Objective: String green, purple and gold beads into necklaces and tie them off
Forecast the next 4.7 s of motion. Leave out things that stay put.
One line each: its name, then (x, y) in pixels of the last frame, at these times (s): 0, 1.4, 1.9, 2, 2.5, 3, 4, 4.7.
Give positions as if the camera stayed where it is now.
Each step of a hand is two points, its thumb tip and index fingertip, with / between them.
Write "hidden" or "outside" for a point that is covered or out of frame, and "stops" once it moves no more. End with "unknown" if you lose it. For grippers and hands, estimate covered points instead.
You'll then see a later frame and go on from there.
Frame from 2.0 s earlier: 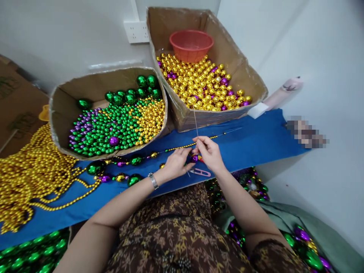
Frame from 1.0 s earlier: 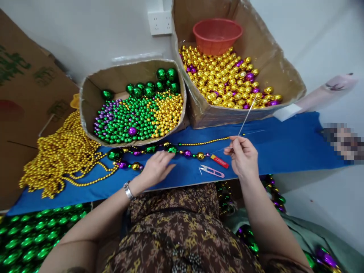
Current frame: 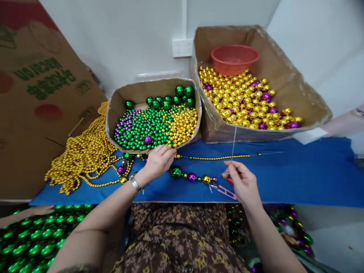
green, purple and gold bead necklace: (162, 167) (167, 162) (167, 164) (167, 165) (171, 168) (164, 166) (167, 166) (170, 166)
long beading needle: (234, 144) (200, 149) (196, 152) (197, 153) (199, 160) (194, 153) stops
large green bead: hidden (175, 125) (179, 136) (181, 139) (187, 148) (201, 159) (201, 157) (205, 158)
left hand: (174, 155)/(176, 153) (173, 125)/(178, 118) (180, 140)/(181, 128) (184, 146)/(184, 130) (192, 156)/(185, 134) (180, 137)/(180, 127) (183, 138)/(184, 135) (190, 143)/(188, 137)
right hand: (229, 165)/(224, 162) (211, 162)/(204, 158) (212, 166)/(205, 161) (212, 166)/(205, 161) (210, 168)/(204, 164) (210, 168)/(205, 166) (211, 168)/(206, 165) (216, 166)/(210, 164)

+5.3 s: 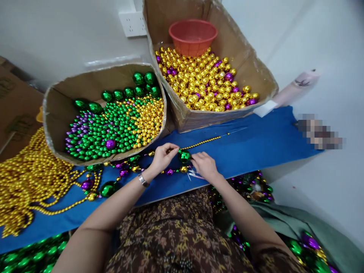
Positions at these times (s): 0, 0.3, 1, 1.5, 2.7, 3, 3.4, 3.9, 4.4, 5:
green, purple and gold bead necklace: (139, 165) (137, 165) (138, 166) (137, 167) (138, 175) (140, 176) (141, 175) (123, 172) (122, 172) (126, 171)
long beading needle: (182, 150) (186, 149) (192, 132) (236, 124) (165, 155) (167, 155) (167, 155) (169, 157) stops
large green bead: (185, 157) (188, 159) (192, 157) (189, 157) (187, 164) stops
purple bead: (111, 144) (111, 144) (111, 144) (111, 144) (140, 141) (146, 143) (147, 143) (155, 148) (155, 150) (163, 153)
left hand: (180, 148)/(179, 149) (183, 146)/(184, 146) (194, 164)/(193, 150) (190, 163)/(193, 150) (132, 136)/(143, 132) (143, 141)/(148, 134) (148, 143)/(148, 134) (157, 150)/(153, 136) (158, 152)/(151, 136) (167, 157)/(157, 135)
right hand: (193, 158)/(192, 159) (192, 152)/(187, 149) (195, 149)/(191, 147) (225, 138)/(224, 139) (183, 168)/(175, 164) (184, 169)/(177, 165) (186, 168)/(178, 164) (184, 167)/(178, 164) (185, 169)/(179, 166) (182, 167)/(176, 164)

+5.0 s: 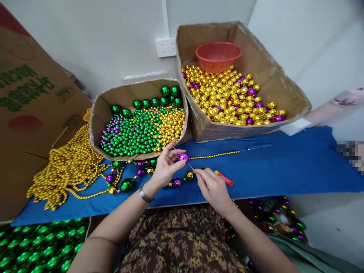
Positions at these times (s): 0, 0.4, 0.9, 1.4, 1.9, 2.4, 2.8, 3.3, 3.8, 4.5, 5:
green, purple and gold bead necklace: (148, 170) (152, 171) (152, 171) (152, 171) (160, 173) (161, 174) (162, 175) (159, 171) (152, 171) (155, 169) (163, 168)
long beading needle: (188, 163) (193, 152) (195, 151) (196, 150) (193, 152) (194, 155) (194, 152) (212, 152) (235, 150) (273, 146) (247, 177)
purple bead: (183, 158) (201, 162) (202, 161) (203, 160) (203, 162) (203, 164) (205, 162) (215, 157) (215, 165) (216, 162) (217, 159)
small green bead: hidden hidden hidden hidden (178, 137) (183, 142) (185, 141) (208, 148) hidden hidden hidden
left hand: (186, 162)/(178, 141) (161, 137)/(161, 135) (162, 132)/(164, 131) (152, 128)/(152, 125) (176, 134)/(178, 133) (182, 140)/(182, 138) (186, 142)/(183, 137) (209, 145)/(206, 142) (216, 158)/(218, 159) (217, 161)/(218, 163) (220, 147)/(216, 151)
right hand: (199, 175)/(193, 171) (207, 171)/(202, 169) (209, 171)/(204, 168) (209, 169)/(205, 165) (211, 171)/(205, 167) (211, 173)/(205, 168) (214, 172)/(208, 167) (223, 161)/(218, 158) (215, 167)/(215, 164) (267, 146)/(263, 149) (258, 151)/(254, 148)

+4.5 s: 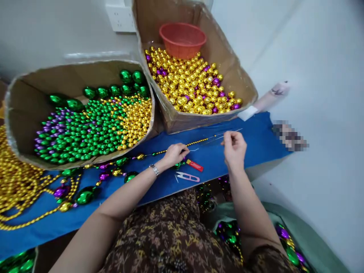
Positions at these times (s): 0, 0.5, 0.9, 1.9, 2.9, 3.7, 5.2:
green, purple and gold bead necklace: (122, 171) (131, 169) (130, 183) (87, 191) (72, 214) (115, 200) (109, 201)
long beading needle: (230, 133) (213, 161) stops
large green bead: (177, 165) (177, 165) (177, 165) (142, 179) (115, 192) (138, 185) (130, 178)
purple bead: (186, 153) (185, 151) (158, 158) hidden hidden (137, 179) hidden
left hand: (188, 151)/(188, 153) (187, 139)/(184, 142) (168, 139)/(166, 145) (152, 153)/(150, 159) (154, 151)/(153, 156) (132, 158)/(138, 159) (139, 158)/(122, 115)
right hand: (226, 132)/(223, 135) (221, 137)/(218, 135) (191, 136)/(188, 131) (145, 144)/(130, 135) (95, 70)/(136, 115) (153, 120)/(159, 127) (149, 148)/(146, 140)

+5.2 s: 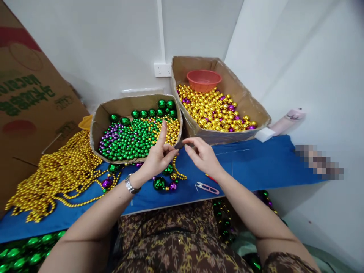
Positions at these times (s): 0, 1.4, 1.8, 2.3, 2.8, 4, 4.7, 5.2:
green, purple and gold bead necklace: (156, 180) (156, 181) (157, 182) (153, 178) (158, 183) (164, 163) (162, 174) (168, 178)
large green bead: (168, 169) (178, 166) (183, 165) hidden hidden (170, 133) (173, 149) hidden
purple bead: hidden (176, 157) (180, 160) (176, 167) (177, 170) (173, 117) (174, 135) (178, 138)
left hand: (178, 154)/(171, 126) (166, 154)/(157, 134) (170, 155)/(161, 139) (156, 155)/(151, 145) (175, 168)/(175, 173) (171, 82)/(167, 100) (179, 116)/(168, 128) (183, 148)/(189, 145)
right hand: (185, 148)/(182, 144) (189, 156)/(192, 164) (192, 147)/(191, 152) (179, 165)/(178, 166) (178, 165)/(177, 167) (205, 103)/(223, 117) (197, 131)/(219, 134) (197, 155)/(210, 168)

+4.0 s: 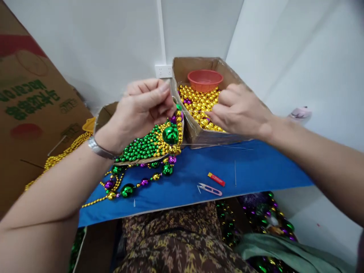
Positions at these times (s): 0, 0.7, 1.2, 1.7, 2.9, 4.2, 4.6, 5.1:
green, purple and gold bead necklace: (165, 165) (163, 176) (169, 180) (162, 187) (169, 181) (164, 190) (161, 188) (160, 186)
large green bead: (171, 135) (174, 151) hidden hidden hidden hidden hidden (179, 158)
purple bead: (173, 119) (175, 136) (179, 139) (183, 142) (167, 140) hidden (171, 164) (171, 159)
left hand: (170, 84)/(166, 103) (180, 118)/(168, 131) (184, 149)/(190, 147) (179, 152)/(184, 157) (170, 151)/(182, 147) (178, 165)/(176, 170) (166, 157)/(166, 166) (157, 157)/(160, 163)
right hand: (205, 104)/(224, 118) (198, 132)/(221, 135) (199, 157)/(212, 170) (184, 161)/(184, 175) (178, 160)/(178, 174) (179, 160)/(176, 159) (182, 153)/(182, 156) (173, 160)/(174, 164)

